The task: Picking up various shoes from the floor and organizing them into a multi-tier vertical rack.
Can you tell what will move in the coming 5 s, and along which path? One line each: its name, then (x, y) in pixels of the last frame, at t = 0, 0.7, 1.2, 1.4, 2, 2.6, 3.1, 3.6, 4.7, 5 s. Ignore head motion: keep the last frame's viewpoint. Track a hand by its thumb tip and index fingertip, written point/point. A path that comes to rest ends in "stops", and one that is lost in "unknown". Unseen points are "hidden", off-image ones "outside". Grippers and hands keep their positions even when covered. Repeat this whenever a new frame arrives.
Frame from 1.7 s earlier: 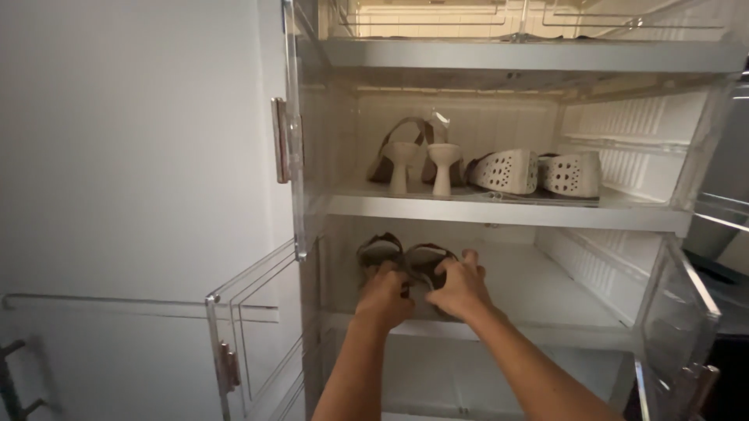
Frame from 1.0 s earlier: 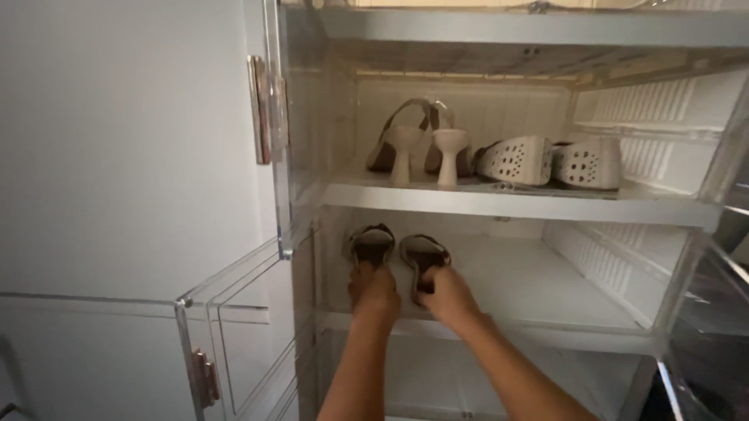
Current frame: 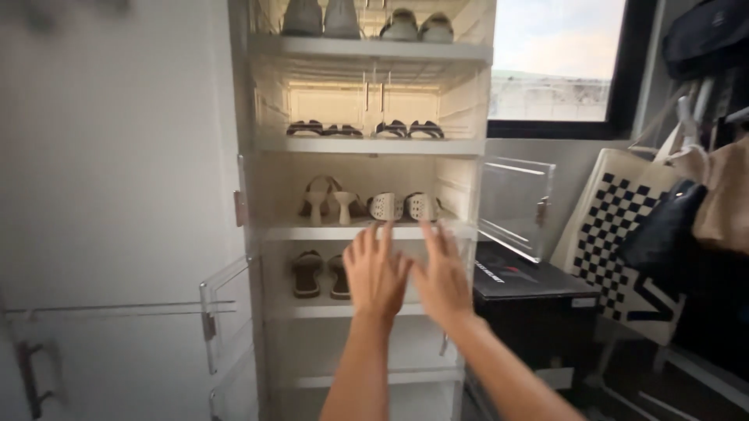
left hand: (409, 254)/(388, 221) outside outside outside outside outside outside outside outside outside
right hand: (410, 258)/(427, 218) outside outside outside outside outside outside outside outside outside

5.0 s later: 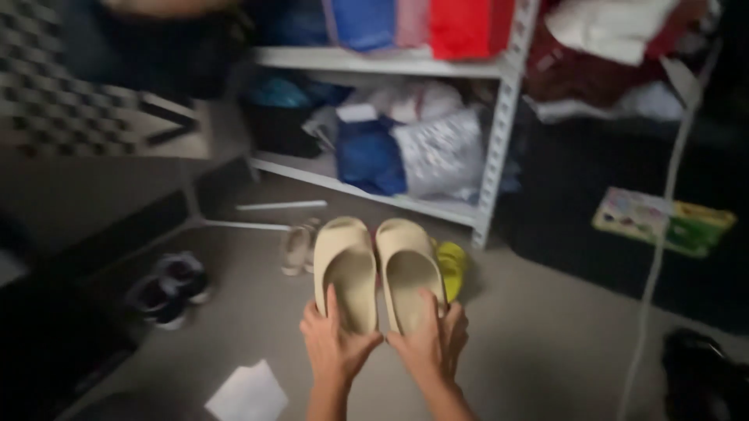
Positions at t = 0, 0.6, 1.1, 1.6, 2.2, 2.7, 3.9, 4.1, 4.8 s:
beige foam slide: (345, 275) outside hidden hidden hidden hidden outside outside outside
beige foam slide: (410, 275) (3, 205) hidden hidden hidden hidden outside outside outside
left hand: (379, 338)/(328, 282) outside unknown
right hand: (390, 333)/(424, 287) (60, 315)/(113, 209) unknown

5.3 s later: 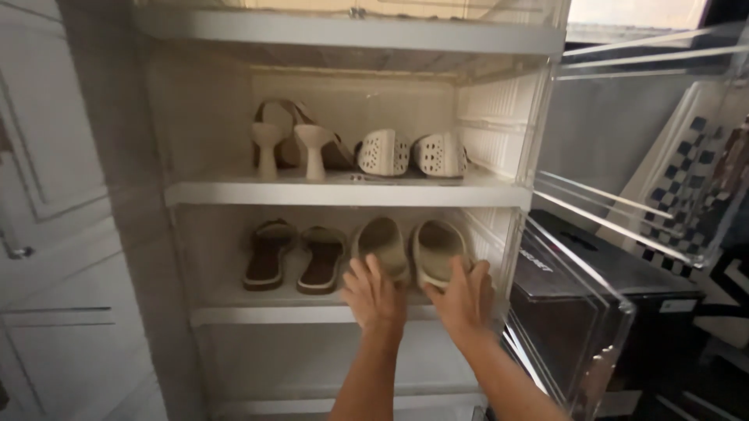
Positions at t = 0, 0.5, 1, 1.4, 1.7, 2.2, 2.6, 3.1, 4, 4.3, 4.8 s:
left hand: (403, 282)/(373, 262) (392, 284)/(381, 269) (409, 284)/(382, 252) (490, 290)/(484, 231) outside unknown
right hand: (427, 285)/(453, 263) (442, 283)/(440, 266) (422, 294)/(434, 253) (533, 314)/(540, 257) outside unknown

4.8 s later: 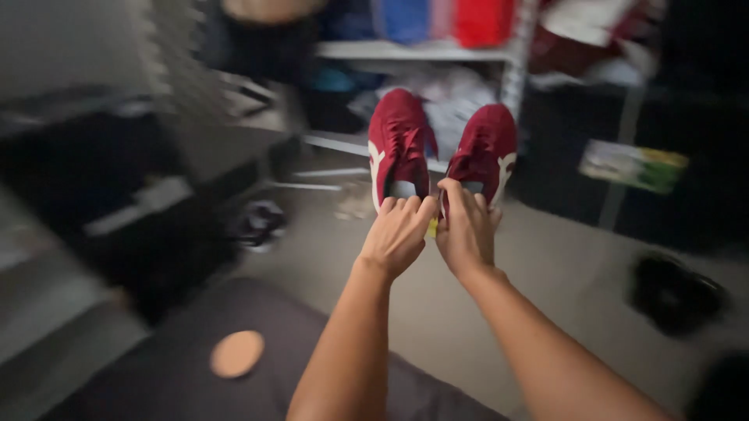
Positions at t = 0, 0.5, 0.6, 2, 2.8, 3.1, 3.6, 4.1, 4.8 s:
red sneaker with white stripes: (399, 150) (20, 150) outside outside outside outside outside outside outside
red sneaker with white stripes: (482, 161) (182, 146) (152, 157) outside outside outside outside outside outside
left hand: (417, 229)/(429, 211) (162, 232)/(167, 185) (136, 239)/(138, 194) outside outside outside outside outside outside
right hand: (448, 220)/(444, 184) (214, 221)/(179, 174) (188, 230)/(152, 183) outside outside outside outside outside outside

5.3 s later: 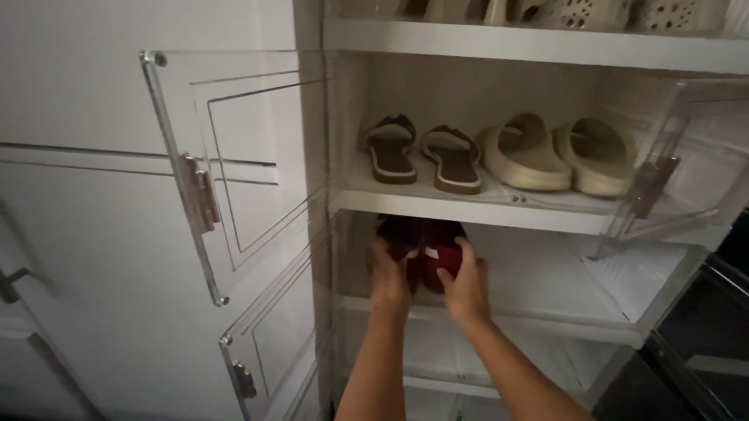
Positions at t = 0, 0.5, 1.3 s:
red sneaker with white stripes: (442, 251) (435, 250) (455, 260)
left hand: (397, 248)/(385, 242) (381, 244)/(385, 245) (538, 274)/(521, 267)
right hand: (438, 270)/(457, 240) (440, 268)/(448, 236) (585, 308)/(601, 269)

